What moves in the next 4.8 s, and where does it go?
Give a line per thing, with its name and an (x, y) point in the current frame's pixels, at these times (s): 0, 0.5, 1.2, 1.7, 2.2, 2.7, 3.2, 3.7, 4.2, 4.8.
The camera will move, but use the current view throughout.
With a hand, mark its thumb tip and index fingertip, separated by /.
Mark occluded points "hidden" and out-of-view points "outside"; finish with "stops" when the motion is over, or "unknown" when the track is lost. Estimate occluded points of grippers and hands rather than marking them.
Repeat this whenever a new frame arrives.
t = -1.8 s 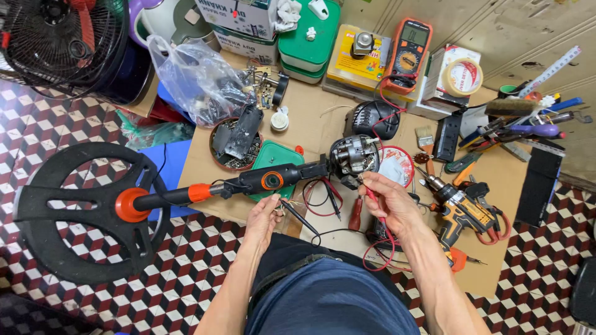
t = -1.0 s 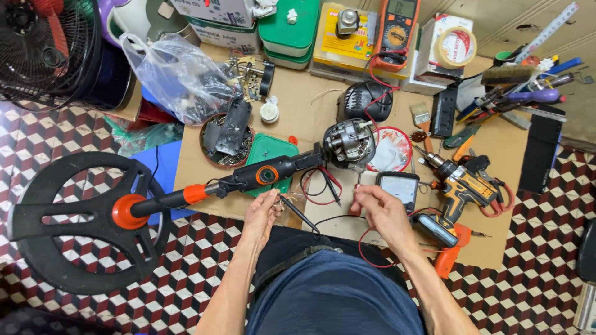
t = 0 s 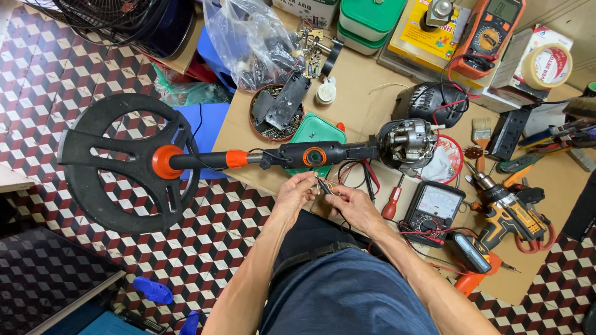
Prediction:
black test probe of the analog meter: (326, 189) (327, 191) (327, 191) (337, 202) stops
right hand: (328, 199)/(324, 194) (330, 200)/(326, 197) (329, 200)/(326, 200) (353, 195)/(350, 189) (433, 188)/(430, 174) (428, 185)/(419, 176) (434, 179)/(425, 173) (430, 182)/(423, 177) stops

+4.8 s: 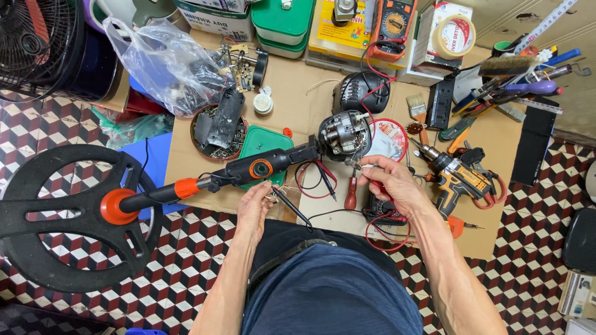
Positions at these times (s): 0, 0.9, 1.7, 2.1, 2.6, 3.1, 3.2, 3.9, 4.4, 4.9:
right hand: (366, 171)/(360, 164) (367, 169)/(360, 164) (360, 159)/(352, 153) (362, 159)/(354, 153) (365, 157)/(357, 151) (366, 160)/(359, 154) (367, 160)/(361, 155) (371, 164)/(366, 159) (371, 162)/(370, 160) (362, 162)/(361, 160)

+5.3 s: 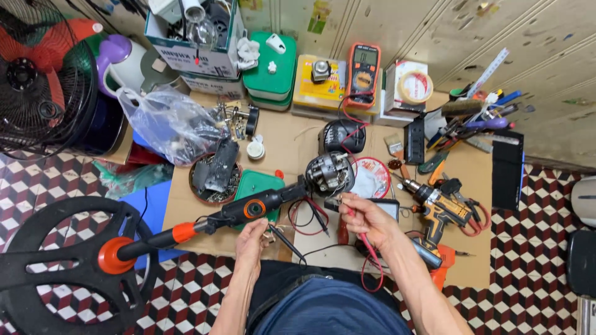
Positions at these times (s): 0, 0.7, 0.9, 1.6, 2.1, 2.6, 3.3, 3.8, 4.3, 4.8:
black test probe of the analog meter: (286, 242) (290, 229) (290, 230) (332, 227) stops
red test probe of the analog meter: (359, 229) (360, 231) (358, 237) (390, 232) (393, 199) (378, 177) stops
small black capacitor: (332, 205) (341, 206) (339, 209) (344, 211) (351, 212) (353, 212) (344, 209) (332, 203) (324, 201) (320, 190)
left hand: (264, 223)/(267, 222) (268, 217)/(270, 219) (265, 222)/(266, 221) (344, 201)/(345, 200) (354, 204)/(351, 197) (357, 202)/(354, 196) (348, 195)/(347, 196) (348, 200)/(347, 199) (341, 195)/(338, 194) (340, 189)/(332, 187)
right hand: (347, 202)/(345, 199) (352, 201)/(352, 202) (346, 202)/(348, 206) (380, 190)/(368, 196) (395, 194)/(403, 175) (391, 204)/(384, 205) (466, 230)/(458, 234) (363, 205)/(359, 206) (352, 200)/(351, 200) (328, 225)/(330, 208)

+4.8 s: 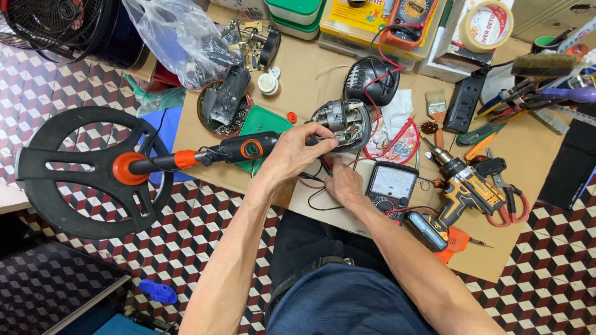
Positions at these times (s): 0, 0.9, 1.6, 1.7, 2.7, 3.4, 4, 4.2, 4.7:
black test probe of the digital meter: (326, 167) (401, 188) (303, 205) (298, 203) hidden hidden (280, 196) stops
small black capacitor: (313, 140) (316, 158) (321, 158) (319, 156) (319, 150) hidden hidden hidden hidden
left hand: (334, 144)/(329, 140) (337, 155)/(334, 151) (342, 155)/(338, 153) (341, 152)/(337, 151) (339, 149)/(337, 147) (316, 181)/(314, 177) (315, 149)/(314, 153) (312, 161)/(314, 161) (320, 162)/(326, 161)
right hand: (329, 178)/(337, 162) (412, 200)/(418, 185) (305, 215)/(300, 202) (296, 213)/(290, 197) (378, 125)/(375, 119) (377, 182)/(377, 174) (370, 204)/(370, 196) (349, 192)/(349, 184) (342, 197)/(342, 176)

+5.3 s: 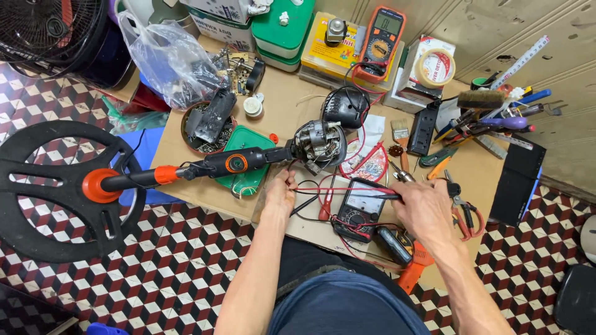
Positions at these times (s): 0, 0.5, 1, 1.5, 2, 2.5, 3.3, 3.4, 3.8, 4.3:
black test probe of the digital meter: (387, 196) (315, 236) (352, 227) (352, 198) (356, 203) (360, 199) (344, 179) (340, 176) (333, 176) (330, 180)
red test probe of the digital meter: (386, 191) (336, 236) (356, 231) (362, 195) (361, 190) (370, 188) (352, 173) (348, 171) (341, 169) (337, 170)
small black capacitor: hidden hidden hidden hidden hidden (325, 182) (319, 176) (318, 176) (314, 169) (310, 166)
left hand: (286, 171)/(288, 167) (281, 169)/(280, 167) (306, 196)/(304, 178) (354, 224)/(353, 229) (318, 170)/(302, 161) (346, 178)/(342, 169) (320, 163)/(322, 160) (320, 162)/(323, 159) (318, 155)/(321, 154) (318, 154)/(321, 153)
right hand: (389, 200)/(390, 191) (325, 244)/(324, 232) (360, 232)/(361, 220) (353, 203)/(345, 196) (353, 190)/(347, 192) (363, 189)/(357, 189) (341, 176)/(339, 176) (339, 174)/(337, 174) (330, 170)/(328, 172) (327, 168)/(322, 168)

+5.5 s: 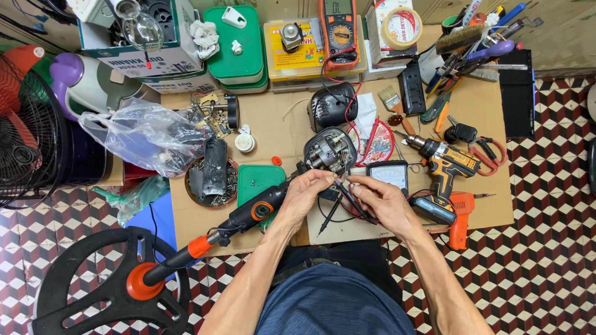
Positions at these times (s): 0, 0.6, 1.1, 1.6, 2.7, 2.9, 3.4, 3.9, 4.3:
right hand: (356, 189)/(347, 180) (355, 187)/(347, 181) (354, 184)/(346, 181) (355, 184)/(348, 180) (354, 183)/(346, 180) (354, 184)/(346, 180) (358, 183)/(348, 182) (372, 83)/(376, 82) (343, 33)/(347, 30)

